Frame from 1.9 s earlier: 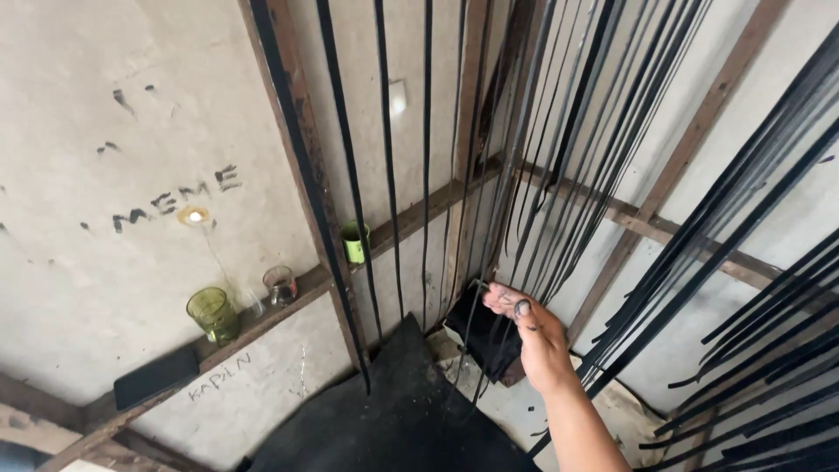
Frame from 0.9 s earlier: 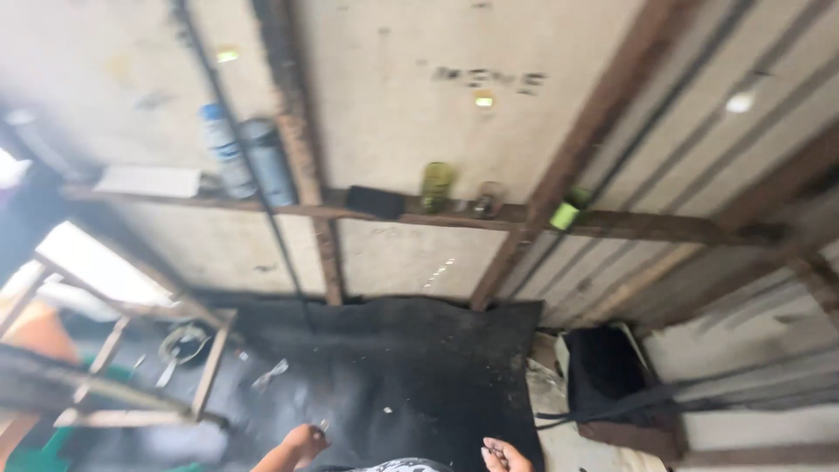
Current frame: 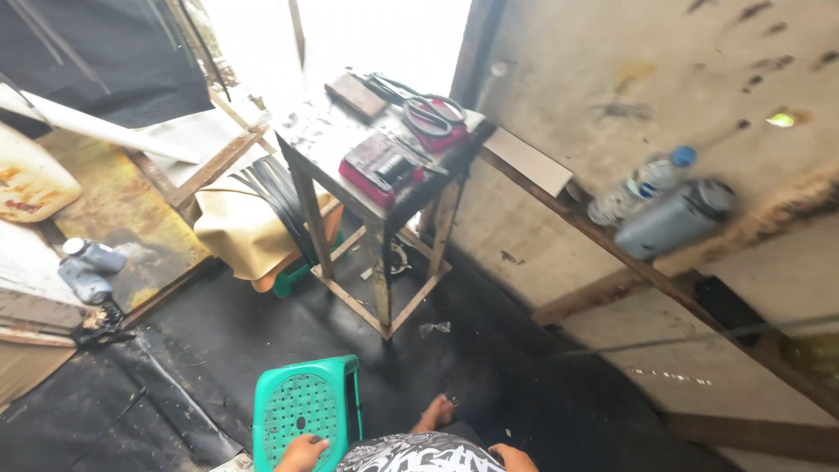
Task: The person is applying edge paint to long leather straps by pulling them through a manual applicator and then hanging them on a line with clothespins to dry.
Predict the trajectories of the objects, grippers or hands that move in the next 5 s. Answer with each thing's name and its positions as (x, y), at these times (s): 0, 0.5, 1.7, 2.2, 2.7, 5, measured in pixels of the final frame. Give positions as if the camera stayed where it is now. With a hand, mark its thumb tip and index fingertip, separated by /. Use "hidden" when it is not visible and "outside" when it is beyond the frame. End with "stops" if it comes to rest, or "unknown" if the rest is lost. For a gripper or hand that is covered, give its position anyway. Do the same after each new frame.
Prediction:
long black leather strap: hidden hidden hidden (286, 198) (267, 188) (316, 192)
left hand: (334, 436)/(323, 439) (372, 369)/(366, 363) (270, 210)/(267, 218) (290, 194)/(277, 197) (267, 180)/(264, 180) (180, 151)/(151, 162)
right hand: (489, 463)/(487, 450) (459, 350)/(460, 343) unknown

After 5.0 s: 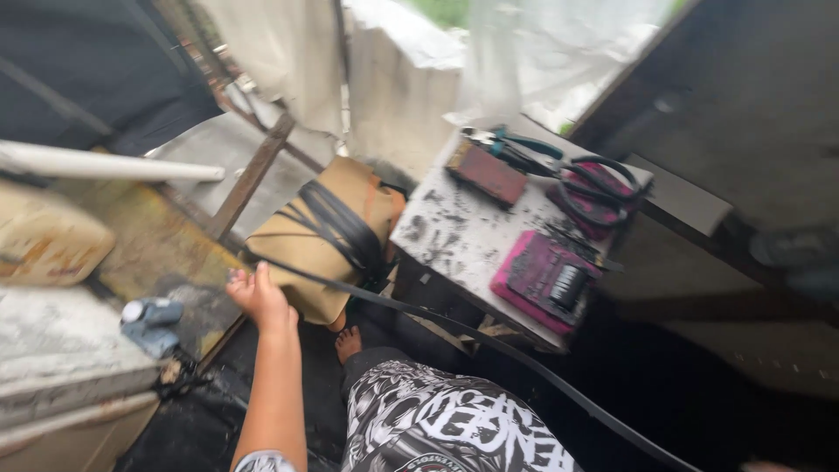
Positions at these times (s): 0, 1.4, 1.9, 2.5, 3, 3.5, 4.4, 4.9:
long black leather strap: (465, 333) (512, 252) (515, 242) (519, 255) (541, 274) (587, 303) (512, 250) (540, 265)
left hand: (261, 261)/(229, 275) (449, 214)/(456, 213) (466, 206)/(466, 202) (474, 229)/(477, 228) (527, 262)/(526, 265) (569, 292)/(567, 290) (473, 232)/(478, 223) (511, 246)/(508, 244)
right hand: outside/(662, 448) (583, 301)/(568, 298) (587, 288)/(576, 286) (599, 301)/(586, 299) (659, 345)/(647, 343) (700, 377)/(692, 369) (602, 299)/(587, 291) (640, 318)/(623, 310)

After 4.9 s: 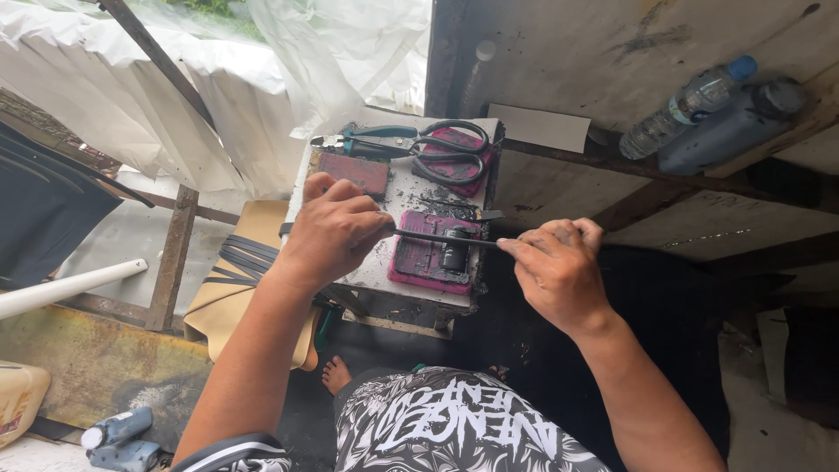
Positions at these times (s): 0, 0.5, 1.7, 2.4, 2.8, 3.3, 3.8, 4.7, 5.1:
long black leather strap: (419, 236) (489, 250) (385, 229) (448, 244) (499, 253) (510, 264) (434, 241) (446, 242) (501, 253)
left hand: (389, 229)/(384, 228) (446, 240)/(442, 242) (328, 225)/(329, 215) (392, 230)/(390, 229) (439, 239)/(435, 241) (474, 251)/(467, 243) (383, 234)/(385, 218) (382, 228)/(377, 228) (431, 240)/(427, 241)
right hand: (520, 248)/(503, 247) (587, 271)/(570, 268) (482, 242)/(463, 238) (549, 259)/(533, 258) (599, 273)/(585, 271) (591, 274)/(570, 267) (515, 256)/(496, 249) (538, 258)/(518, 255) (594, 272)/(574, 268)

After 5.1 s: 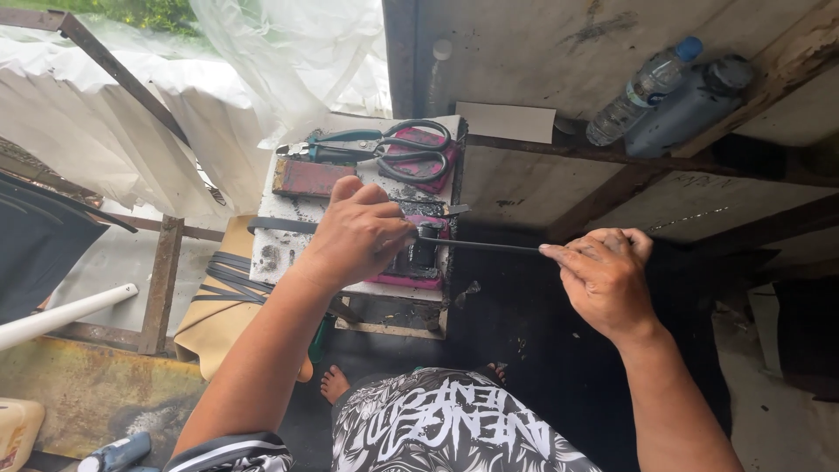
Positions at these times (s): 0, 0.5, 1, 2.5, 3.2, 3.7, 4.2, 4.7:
long black leather strap: (475, 245) (497, 254) (449, 242) (493, 241) (492, 246) (399, 233) (410, 235) (477, 243)
left hand: (405, 238)/(400, 238) (442, 239)/(433, 233) (406, 236)/(411, 218) (424, 234)/(421, 229) (459, 235)/(453, 225) (331, 231)/(332, 217) (347, 230)/(341, 233) (406, 239)/(403, 238)
right hand: (567, 257)/(546, 254) (582, 259)/(563, 255) (509, 250)/(493, 243) (573, 257)/(559, 251) (536, 245)/(512, 246) (479, 241)/(466, 234) (488, 239)/(473, 238) (550, 250)/(539, 248)

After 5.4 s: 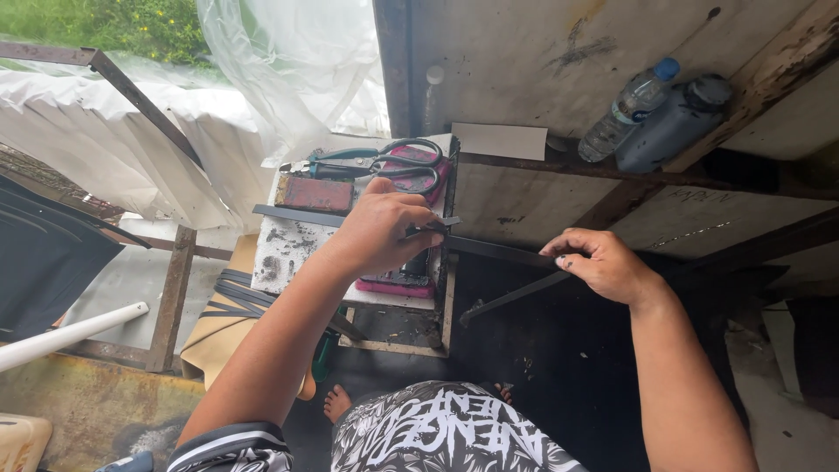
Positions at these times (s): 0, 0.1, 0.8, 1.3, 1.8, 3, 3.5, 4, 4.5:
long black leather strap: (498, 252) (499, 250) (400, 238) (367, 239) (427, 247) (514, 255) (459, 246) (386, 242) (414, 245)
left hand: (439, 238)/(433, 231) (440, 236)/(432, 230) (332, 236)/(331, 217) (299, 235)/(295, 231) (356, 238)/(353, 237) (441, 235)/(433, 229) (408, 242)/(411, 224) (298, 238)/(299, 229) (329, 239)/(327, 236)
right hand: (559, 261)/(543, 254) (554, 257)/(536, 252) (472, 246)/(457, 240) (440, 247)/(422, 243) (499, 255)/(482, 252) (567, 249)/(538, 252) (499, 248)/(482, 243) (460, 247)/(448, 245) (488, 250)/(475, 249)

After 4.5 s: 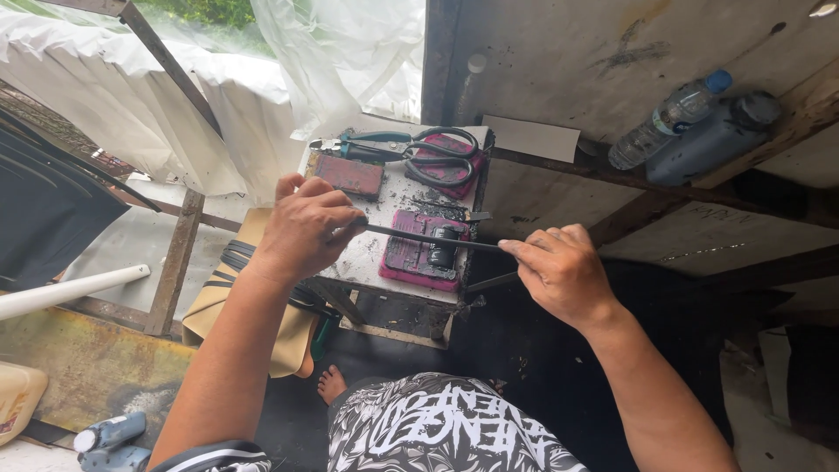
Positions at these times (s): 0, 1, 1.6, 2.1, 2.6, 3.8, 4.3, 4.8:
long black leather strap: (446, 241) (523, 263) (544, 272) (570, 281) (621, 312) (707, 342) hidden hidden
left hand: (360, 227)/(358, 223) (409, 239)/(404, 240) (439, 246)/(433, 242) (466, 252)/(456, 247) (516, 269)/(510, 255) (576, 326)/(555, 324) unknown
right hand: (521, 254)/(508, 251) (599, 285)/(587, 281) (631, 299)/(616, 291) (662, 314)/(647, 303) (727, 351)/(710, 335) (770, 415)/(759, 396) outside outside

